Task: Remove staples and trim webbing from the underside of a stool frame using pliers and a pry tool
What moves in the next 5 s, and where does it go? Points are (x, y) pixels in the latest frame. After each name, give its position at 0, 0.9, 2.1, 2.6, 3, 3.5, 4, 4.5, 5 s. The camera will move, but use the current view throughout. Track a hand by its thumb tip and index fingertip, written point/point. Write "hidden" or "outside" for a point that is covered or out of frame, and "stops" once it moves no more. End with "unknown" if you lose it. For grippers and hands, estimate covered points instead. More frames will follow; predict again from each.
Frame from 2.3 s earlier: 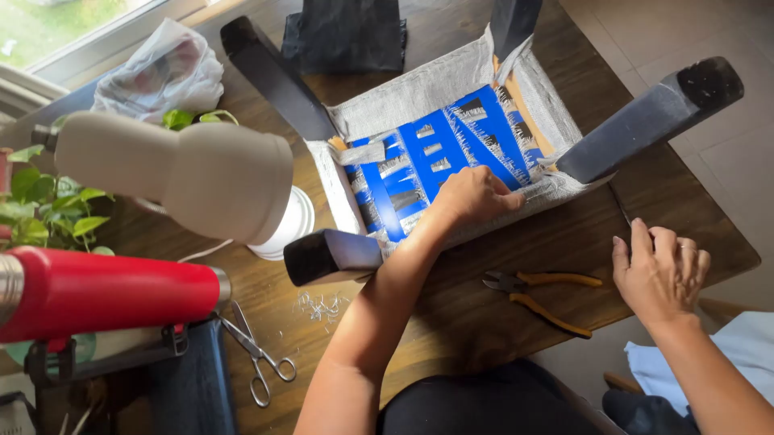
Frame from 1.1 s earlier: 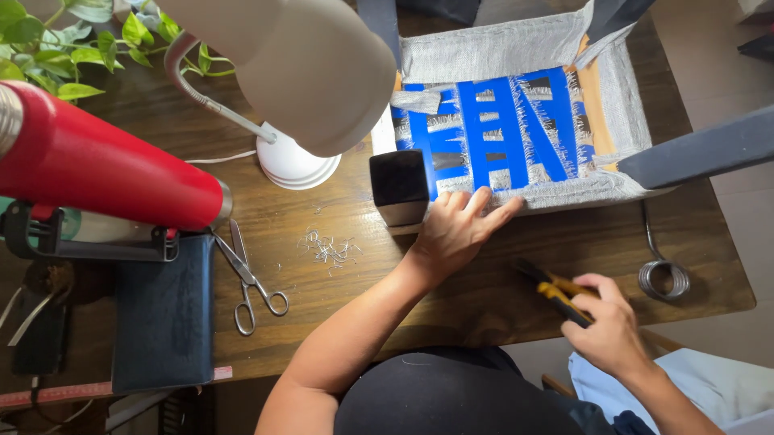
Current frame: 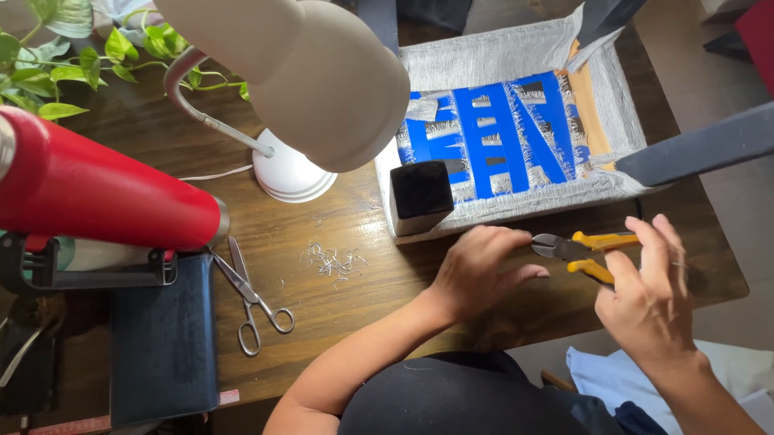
yellow-handled cutting pliers: (585, 254) (581, 232) (569, 247) (559, 262) (561, 259) (547, 254) (550, 262) (556, 262) (549, 309)
left hand: (544, 276)/(527, 243) (537, 246)/(519, 219) (519, 222)/(514, 191) (520, 222)/(509, 192) (522, 221)/(509, 191) (522, 223)/(510, 193) (522, 221)/(511, 194) (523, 226)/(508, 196) (500, 260)/(511, 253)
right hand: (626, 270)/(611, 257) (631, 258)/(623, 219) (556, 292)/(601, 259) (570, 270)/(529, 257) (558, 268)/(532, 268) (535, 279)/(539, 264) (551, 264)/(511, 268) (564, 263)/(554, 279) (531, 307)/(511, 332)

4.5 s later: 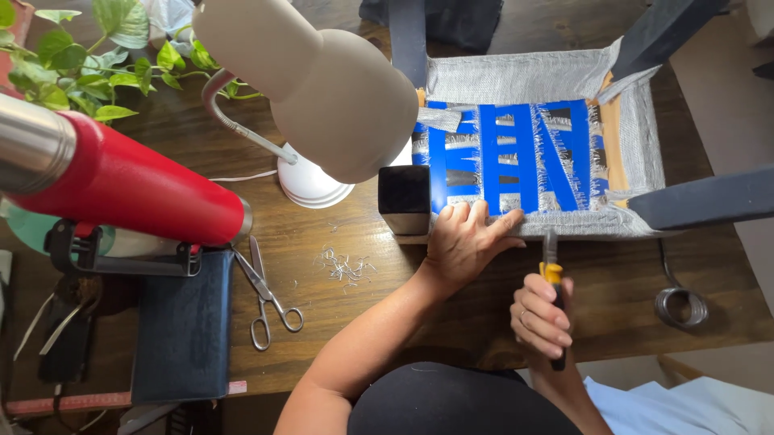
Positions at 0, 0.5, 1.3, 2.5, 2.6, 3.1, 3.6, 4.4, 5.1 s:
yellow-handled cutting pliers: (551, 280) (535, 327) (639, 281) (603, 273) (600, 275) (597, 278) (585, 273) (584, 315) (519, 344)
left hand: (528, 243)/(515, 213) (503, 276)/(515, 269) (454, 276)/(450, 273) (549, 233)/(580, 213) (550, 232)/(582, 213) (553, 235)/(580, 212) (562, 236)/(574, 214) (570, 255)/(602, 242) (376, 274)/(375, 266)
right hand: (566, 283)/(555, 298) (531, 325)/(510, 348) (638, 276)/(605, 290) (589, 284)/(611, 280) (585, 285)/(596, 286) (615, 266)/(563, 272) (613, 264)/(585, 277) (569, 324)/(565, 328) (511, 354)/(499, 355)

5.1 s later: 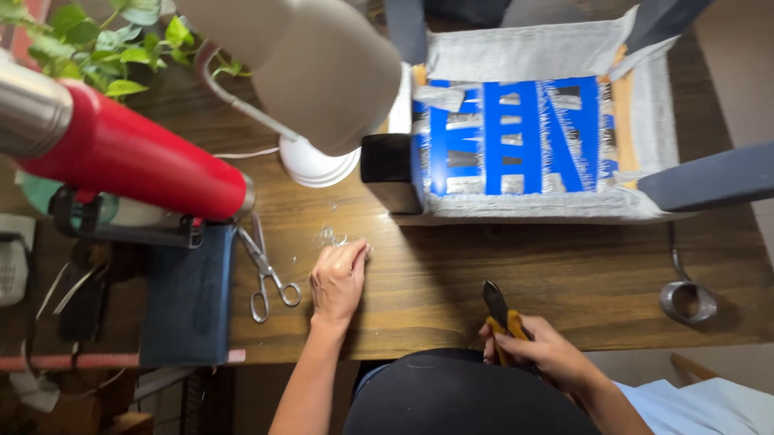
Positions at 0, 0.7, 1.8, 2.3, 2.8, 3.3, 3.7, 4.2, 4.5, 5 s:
yellow-handled cutting pliers: (504, 326) (523, 329) (563, 317) (625, 272) (669, 255) (675, 249) (678, 249) (673, 237) (667, 235) (658, 237)
left hand: (365, 250)/(365, 243) (488, 208)/(497, 206) (535, 216)/(568, 199) (582, 213)/(599, 196) (570, 210)/(604, 191) (656, 258)/(668, 275) (660, 254)/(669, 255) (656, 247)/(669, 246) (649, 245)/(667, 243) (643, 242)/(658, 246)
right hand: (495, 336)/(484, 336) (513, 347)/(499, 325) (556, 323)/(539, 301) (625, 280)/(589, 269) (670, 251)/(629, 266) (664, 237)/(653, 264) (691, 245)/(665, 259) (679, 209)/(670, 246) (655, 201)/(657, 232) (647, 201)/(628, 246)

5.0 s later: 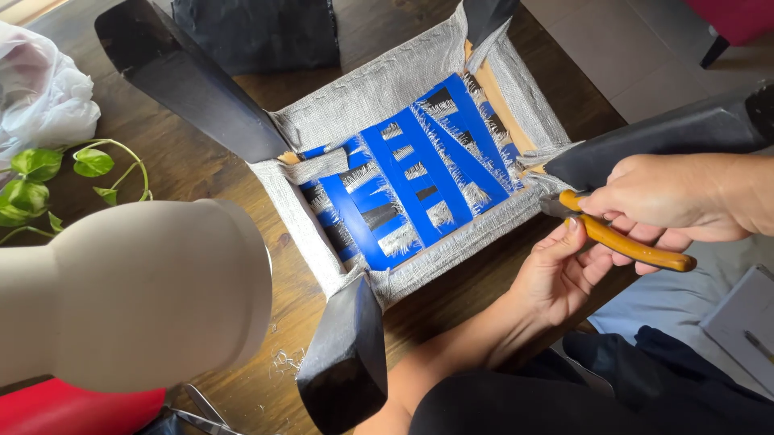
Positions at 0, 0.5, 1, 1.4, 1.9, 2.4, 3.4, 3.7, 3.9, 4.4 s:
yellow-handled cutting pliers: (599, 222) (601, 222) (596, 217) (614, 236) (552, 312) (509, 297) (503, 294) stops
metal pry tool with coiled handle: (638, 225) (638, 225) (638, 225) (638, 225) (638, 225) (638, 225) (707, 298) (706, 318) (679, 296) (671, 244)
left hand: (584, 224)/(596, 220) (588, 229)/(595, 224) (583, 222)/(593, 217) (599, 241)/(615, 249) (555, 268)/(551, 246) (535, 228)/(533, 198) (516, 238)/(471, 226) (523, 250)/(500, 209) (493, 250)/(494, 201) (494, 250)/(506, 204)
right hand: (578, 203)/(581, 249) (608, 205)/(608, 237) (576, 188)/(598, 244) (598, 225)/(612, 255) (559, 325)/(559, 315) (512, 295)/(517, 296) (696, 314)/(706, 319) (674, 341)/(664, 280) (666, 323)/(634, 264) (705, 272)/(623, 221)

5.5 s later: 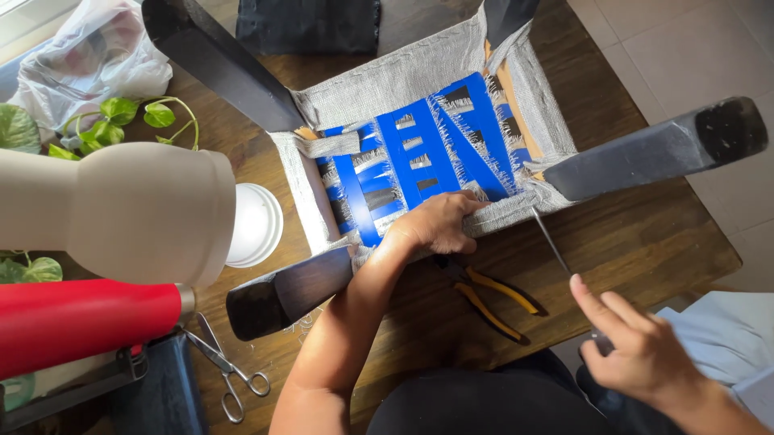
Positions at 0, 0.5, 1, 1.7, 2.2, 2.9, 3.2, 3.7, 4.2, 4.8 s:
yellow-handled cutting pliers: (483, 290) (483, 290) (483, 290) (483, 290) (483, 290) (483, 290) (483, 290) (483, 290) (477, 285) (529, 297)
metal pry tool with coiled handle: (573, 280) (599, 271) (576, 279) (573, 282) (569, 280) (555, 280) (625, 262) (606, 231) (612, 238) (612, 238)
left hand: (471, 247)/(493, 211) (470, 247)/(494, 211) (468, 248)/(502, 204) (469, 249)/(502, 205) (468, 246)/(509, 199) (469, 249)/(509, 201) (518, 215)/(509, 206) (527, 207)/(487, 225) (520, 208)/(502, 219) (477, 222)/(466, 228)
right hand: (605, 338)/(577, 280) (650, 331)/(601, 262) (609, 354)/(581, 279) (602, 341)/(577, 281) (598, 351)/(573, 282) (560, 305)/(558, 275) (602, 294)/(630, 262) (590, 249)/(610, 227) (480, 335)/(510, 291) (516, 327)/(498, 326)

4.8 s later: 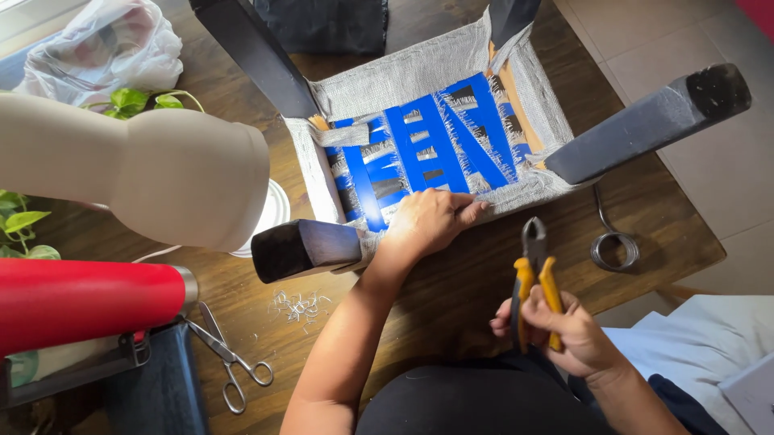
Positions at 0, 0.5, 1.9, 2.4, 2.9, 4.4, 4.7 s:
yellow-handled cutting pliers: (536, 278) (539, 261) (553, 248) (550, 243) (579, 223) (586, 245) (551, 249)
left hand: (488, 204)/(474, 215) (486, 206)/(474, 215) (489, 205)/(482, 208) (495, 208)/(465, 219) (499, 203)/(478, 205) (355, 320)/(359, 302) (321, 322)/(321, 314)
right hand: (523, 307)/(506, 307) (551, 271)/(533, 288) (561, 248)/(529, 271) (569, 238)/(537, 263) (599, 229)/(620, 245) (584, 266)/(553, 270) (561, 274)/(557, 189)

